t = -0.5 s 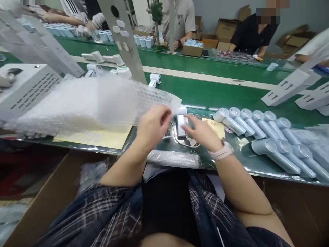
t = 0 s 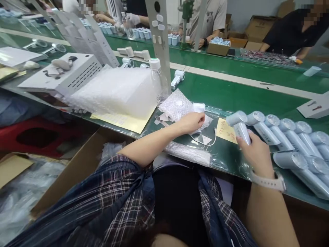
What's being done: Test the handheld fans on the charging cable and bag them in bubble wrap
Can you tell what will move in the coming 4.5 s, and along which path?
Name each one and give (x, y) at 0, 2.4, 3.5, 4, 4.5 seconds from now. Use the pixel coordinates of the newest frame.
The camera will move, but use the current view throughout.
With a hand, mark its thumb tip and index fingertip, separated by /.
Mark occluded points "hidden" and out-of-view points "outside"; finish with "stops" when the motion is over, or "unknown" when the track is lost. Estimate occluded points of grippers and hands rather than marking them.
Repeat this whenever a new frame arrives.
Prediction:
bubble wrap bag: (182, 110) (179, 119) (226, 135) hidden hidden
light blue handheld fan: (240, 126) (251, 141) (266, 154) hidden hidden
bubble wrap bag: hidden hidden hidden (130, 88) (180, 94)
left hand: (201, 123)/(202, 124) (206, 125)/(206, 127) (245, 158)/(260, 168) (139, 107)/(129, 110) (189, 111)/(194, 111)
right hand: (235, 136)/(238, 136) (246, 153)/(249, 151) (241, 165)/(242, 163) outside unknown

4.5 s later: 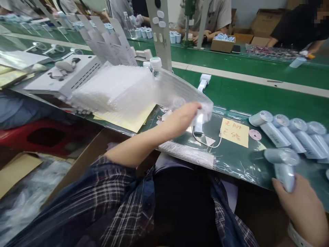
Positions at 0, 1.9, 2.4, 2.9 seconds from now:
bubble wrap bag: hidden (128, 88) (135, 89) (192, 104)
light blue handheld fan: outside outside (308, 160) (270, 140)
left hand: (192, 113)/(196, 112) (128, 115)/(134, 111) (117, 102)/(124, 106) (212, 118)/(210, 121)

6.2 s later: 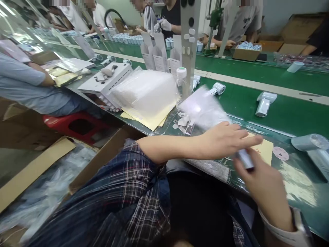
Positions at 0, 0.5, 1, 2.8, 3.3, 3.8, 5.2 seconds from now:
bubble wrap bag: hidden hidden hidden hidden (152, 87) (144, 93) (200, 101)
light blue handheld fan: outside outside outside outside outside outside (226, 134)

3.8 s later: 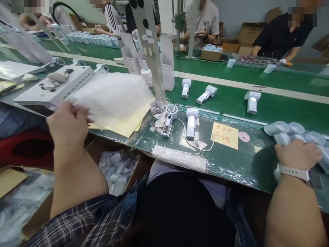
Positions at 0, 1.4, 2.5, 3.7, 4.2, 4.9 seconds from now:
bubble wrap bag: (111, 98) (170, 100) (237, 147) hidden hidden hidden
light blue handheld fan: (280, 134) (195, 129) (266, 190) hidden hidden hidden
light blue handheld fan: (252, 102) (252, 102) (252, 102) (252, 102) (247, 83) (204, 87)
light blue handheld fan: (207, 94) (207, 94) (207, 94) (207, 94) (207, 94) (211, 83)
left hand: (83, 108)/(75, 107) (187, 117)/(198, 108) (249, 174)/(293, 178) (199, 153)/(195, 146) (199, 134)/(198, 133) (203, 122)/(206, 114)
right hand: (280, 139)/(293, 141) (201, 142)/(206, 138) (236, 174)/(236, 177) (267, 121)/(266, 121) (243, 101)/(249, 102) (214, 114)/(216, 114)

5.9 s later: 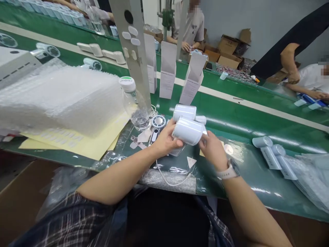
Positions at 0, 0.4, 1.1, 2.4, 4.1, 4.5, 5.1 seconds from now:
light blue handheld fan: (187, 132) (175, 125) (177, 128) (169, 127) hidden (186, 147) (190, 143)
light blue handheld fan: (185, 114) (186, 121) (188, 127) (183, 121) hidden (200, 151) (201, 146)
light blue handheld fan: (201, 125) (190, 143) stops
white charging cable: (170, 185) (165, 178) (190, 215) (162, 189) (176, 183) stops
small pale wiping cloth: (144, 136) (144, 136) (144, 136) hidden (146, 135) (225, 147) (202, 149)
left hand: (183, 141)/(187, 133) (166, 116)/(183, 125) (178, 119)/(183, 129) (154, 115)/(175, 132) unknown
right hand: (199, 137)/(195, 131) (182, 171)/(185, 172) (231, 229)/(224, 224) (177, 159)/(175, 168) (159, 129)/(157, 135) (222, 137)/(222, 143) (206, 136)/(199, 133)

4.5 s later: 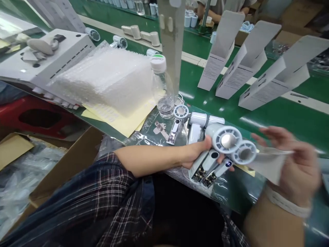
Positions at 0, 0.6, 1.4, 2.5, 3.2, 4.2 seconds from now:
light blue handheld fan: (216, 151) (217, 147) (216, 169) hidden (223, 139) (223, 136)
light blue handheld fan: (234, 161) (232, 154) (228, 181) hidden (250, 152) (246, 154)
small pale wiping cloth: (270, 163) (234, 154) (238, 163) hidden (233, 152) (233, 150)
left hand: (205, 140)/(216, 166) (207, 134)/(215, 159) (222, 150)/(215, 177) (233, 179)/(229, 160) (224, 161)/(222, 141) (225, 152)/(220, 141)
right hand: (268, 148)/(264, 155) (241, 140)/(230, 134) (223, 158)/(217, 145) unknown

